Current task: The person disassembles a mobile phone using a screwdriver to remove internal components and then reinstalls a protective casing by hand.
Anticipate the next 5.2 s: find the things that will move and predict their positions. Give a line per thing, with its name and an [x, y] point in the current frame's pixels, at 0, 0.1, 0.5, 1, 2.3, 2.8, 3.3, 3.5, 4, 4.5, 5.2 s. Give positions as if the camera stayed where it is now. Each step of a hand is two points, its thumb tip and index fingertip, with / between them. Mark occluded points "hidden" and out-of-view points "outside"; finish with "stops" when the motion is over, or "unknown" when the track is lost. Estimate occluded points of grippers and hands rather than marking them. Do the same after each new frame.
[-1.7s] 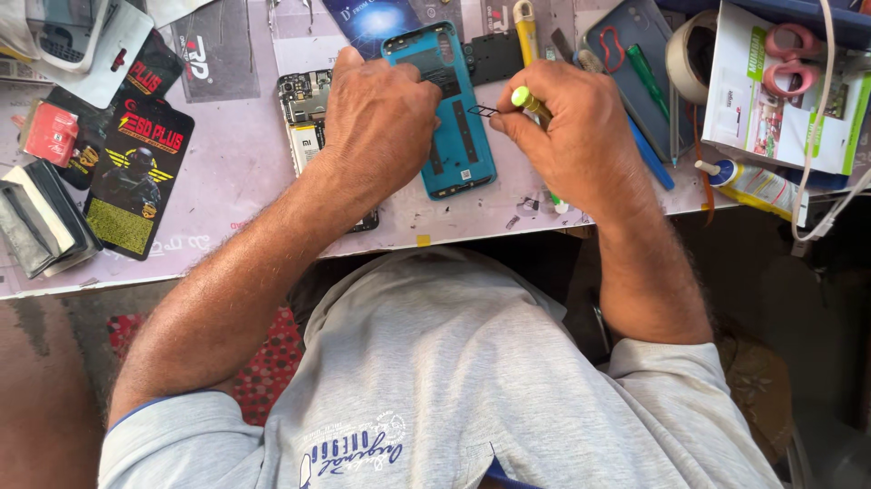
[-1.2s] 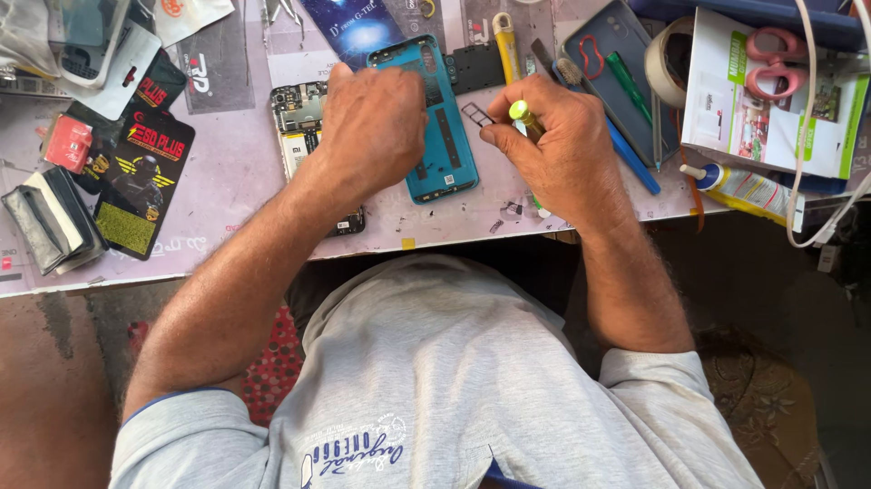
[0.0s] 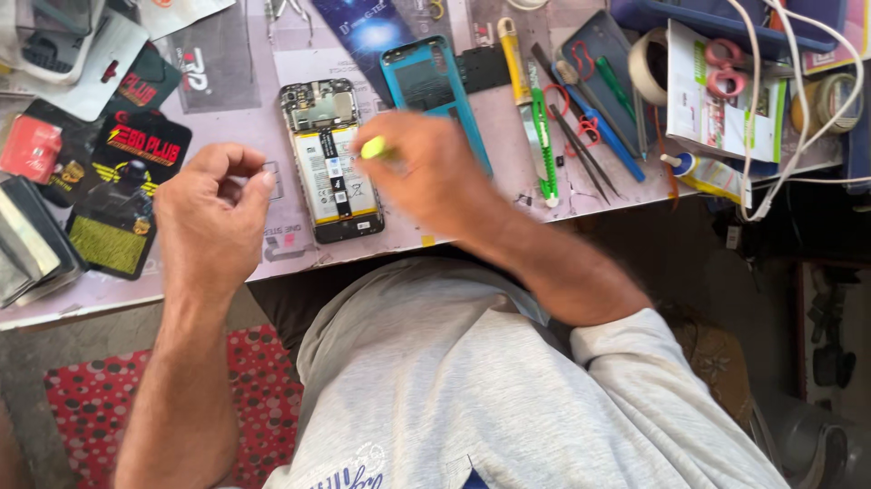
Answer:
yellow-green screwdriver: [378, 148] [438, 103] [472, 69] [536, 35] [532, 103] stops
SIM card tray: [269, 181] [265, 191] [263, 183] [257, 194] stops
black plastic motherboard cover: [482, 69] [480, 73] [474, 83] [489, 80] [451, 113] [436, 113] [422, 117] [417, 122] [403, 108] [405, 105] [391, 112]
blue toothbrush: [608, 133] [608, 133] [608, 133] [608, 133] [588, 100] [568, 98] [618, 129] [705, 54] [463, 112] [447, 90] [423, 89]
left hand: [269, 177]/[263, 166] [262, 181]/[259, 171] [261, 182]/[261, 173] [299, 174]/[289, 140] [365, 67]/[429, 85] [366, 78]/[419, 83] [371, 75]/[429, 73] [338, 46]/[444, 75] [301, 50]/[418, 39] [301, 64]/[418, 40] [276, 73]/[413, 52]
right hand: [360, 164]/[362, 147] [422, 118]/[416, 100] [483, 98]/[465, 57] [495, 72]/[496, 53] [589, 114]/[597, 114] [573, 124]/[584, 123] [619, 88]/[628, 78] [727, 26]/[715, 19] [474, 142]/[468, 112] [455, 139]/[445, 112] [433, 154]/[418, 125]

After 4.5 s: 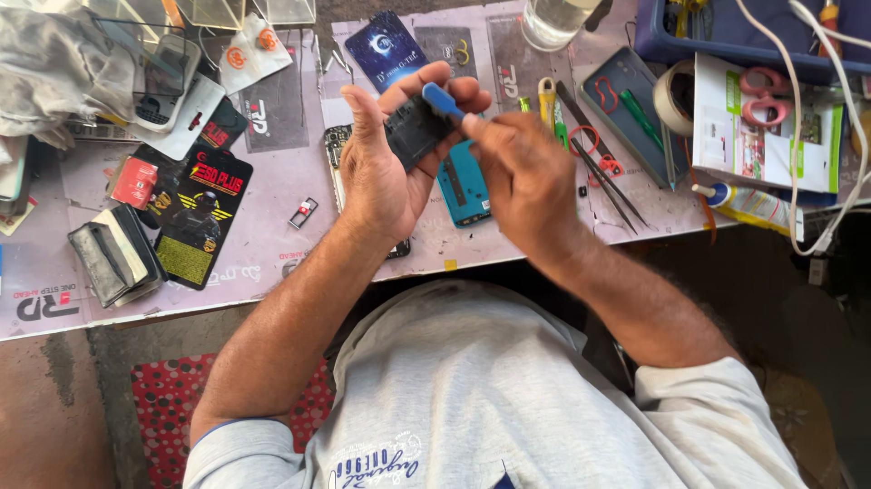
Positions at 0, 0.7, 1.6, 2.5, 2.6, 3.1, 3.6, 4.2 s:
black plastic motherboard cover: [416, 130] [405, 136] [391, 140] [401, 131] [397, 133] [402, 130] [423, 131] [401, 147]
blue toothbrush: [460, 117] [440, 117] [448, 153] [423, 162] [450, 125] [506, 142] [475, 152] [440, 145]
left hand: [342, 102]/[446, 76] [324, 110]/[441, 87] [310, 104]/[424, 81] [310, 107]/[431, 85] [309, 105]/[431, 83] [314, 99]/[422, 90] [413, 139]/[426, 76] [313, 105]/[426, 88]
right hand: [479, 160]/[465, 136] [459, 174]/[441, 148] [478, 172]/[463, 146] [459, 174]/[446, 149] [464, 178]/[447, 154] [487, 154]/[493, 121] [451, 142]/[456, 149] [460, 180]/[449, 156]

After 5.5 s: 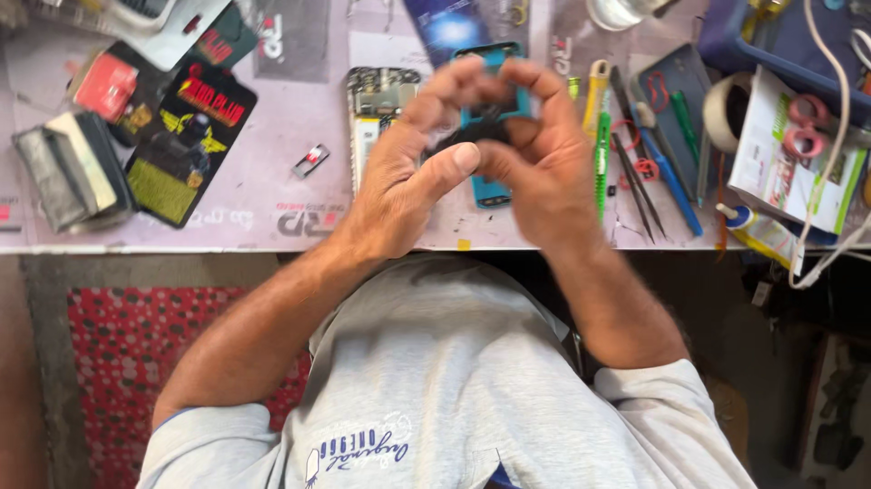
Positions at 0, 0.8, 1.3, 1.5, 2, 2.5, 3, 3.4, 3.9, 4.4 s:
black plastic motherboard cover: [472, 134] [397, 89] [403, 90] [406, 87] [420, 81] [412, 104] [412, 104] [410, 106] [199, 30] [166, 52]
opened smartphone with exposed battery: [377, 125] [377, 125] [384, 143] [386, 142] [394, 133] [382, 147] [379, 146] [379, 147] [237, 103] [196, 122]
dark keypad phone: hidden hidden [235, 88] [235, 88] [235, 88] [235, 88] [235, 88] [235, 88] [267, 109] [285, 120]
left hand: [463, 159]/[474, 83] [384, 192]/[367, 133] [405, 237]/[387, 171] [403, 236]/[388, 174] [382, 136]/[331, 71] [391, 126]/[378, 90] [396, 128]/[380, 88] [396, 130]/[380, 100] [186, 58]/[171, 31] [133, 64]/[139, 37]
right hand: [478, 152]/[507, 86] [401, 81]/[409, 57] [408, 93]/[416, 64] [409, 88]/[421, 64] [419, 78]/[435, 47] [438, 126]/[438, 85] [432, 118]/[440, 101] [428, 119]/[440, 103] [387, 95]/[382, 66] [333, 135]/[283, 85]

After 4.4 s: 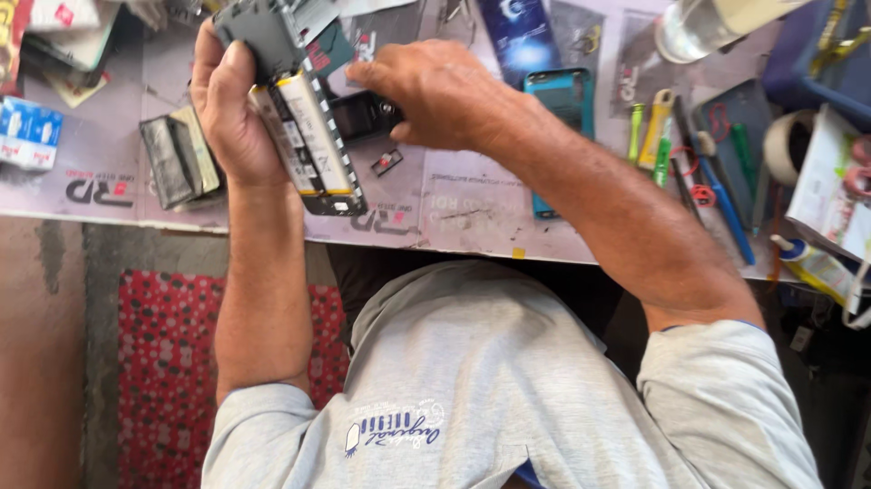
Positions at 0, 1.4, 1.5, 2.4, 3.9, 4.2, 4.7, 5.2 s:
black plastic motherboard cover: [261, 38] [300, 2] outside [384, 65] [490, 136] [503, 145] [515, 129] [511, 134]
opened smartphone with exposed battery: [293, 109] [323, 82] [303, 77] [394, 129] [476, 171] [488, 174] [488, 170] [482, 176]
dark keypad phone: [362, 114] outside hidden hidden [475, 1] stops
left hand: [230, 47]/[239, 21] [269, 9]/outside [259, 16]/outside [360, 69]/[354, 61] [472, 139]/[467, 124] [481, 158]/[483, 131] [468, 148]/[485, 129] [485, 146]/[481, 140]
right hand: [396, 132]/[359, 79] outside outside [485, 126]/[505, 113] [502, 158]/[509, 136] [519, 154]/[524, 141] [538, 135]/[535, 130] [531, 136]/[528, 137]

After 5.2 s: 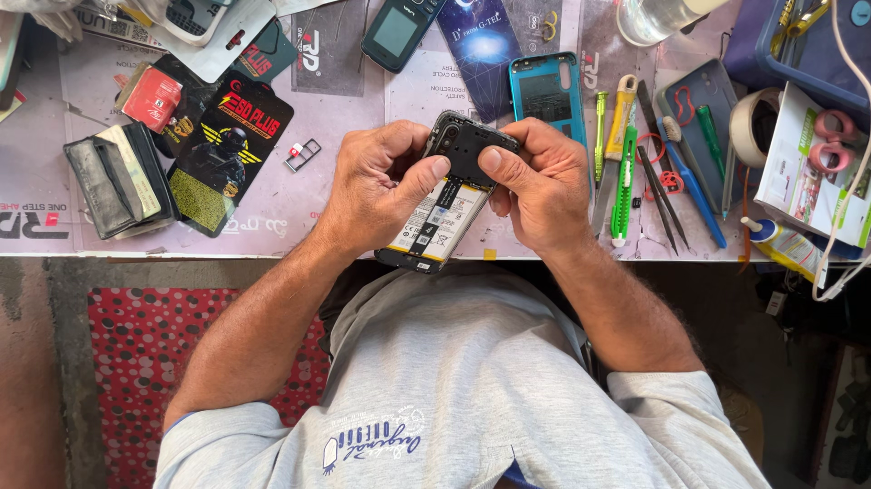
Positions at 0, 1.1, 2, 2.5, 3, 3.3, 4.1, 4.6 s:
black plastic motherboard cover: [472, 149] [469, 200] [462, 142] [454, 144] [459, 141] stops
opened smartphone with exposed battery: [445, 194] [454, 237] [476, 162] [471, 166] [477, 161] [459, 204] stops
dark keypad phone: [403, 22] [403, 22] [403, 22] [403, 22] [403, 22] [403, 22] [428, 59] [440, 46]
left hand: [446, 163]/[442, 156] [441, 184]/[452, 177] [455, 208]/[444, 145] [451, 204]/[438, 142] [445, 201]/[443, 144] [428, 126]/[402, 82] [397, 18]/[393, 26] [407, 1]/outside
right hand: [491, 151]/[490, 151] [487, 203]/[485, 198] [473, 157]/[469, 154] [534, 144]/[550, 113] [544, 160]/[562, 129] [536, 157]/[551, 125] [445, 88]/[431, 49] [460, 78]/[432, 56]

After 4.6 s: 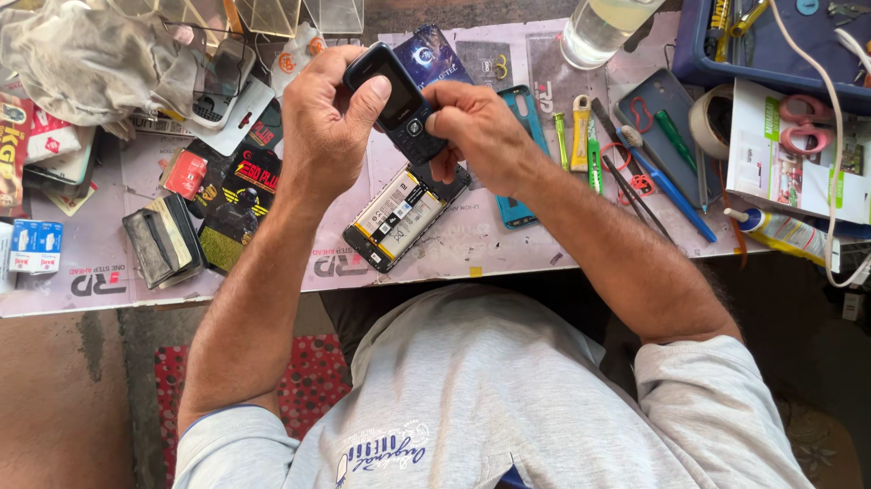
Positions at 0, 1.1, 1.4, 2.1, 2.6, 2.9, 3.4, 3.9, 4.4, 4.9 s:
dark keypad phone: [399, 105] [451, 188] [455, 206] [444, 214] [434, 227] [437, 227] [442, 202] [459, 185] [463, 175] [453, 185]
dark keypad phone back cover: hidden [443, 198] [450, 217] [443, 226] [433, 238] [436, 239] [433, 214] [438, 215] [426, 202] [441, 194]
left hand: [378, 79]/[378, 69] [428, 195]/[414, 159] [433, 217]/[427, 178] [434, 226]/[421, 190] [436, 240]/[413, 204] [440, 237]/[412, 210] [431, 203]/[411, 170] [408, 172]/[404, 155] [386, 143]/[396, 148] [442, 159]/[435, 149]
right hand: [431, 128]/[409, 116] [465, 217]/[431, 153] [473, 225]/[435, 172] [463, 246]/[431, 191] [456, 244]/[425, 211] [465, 244]/[430, 210] [456, 241]/[436, 185] [474, 196]/[444, 162] [511, 157]/[439, 158] [453, 233]/[437, 178]

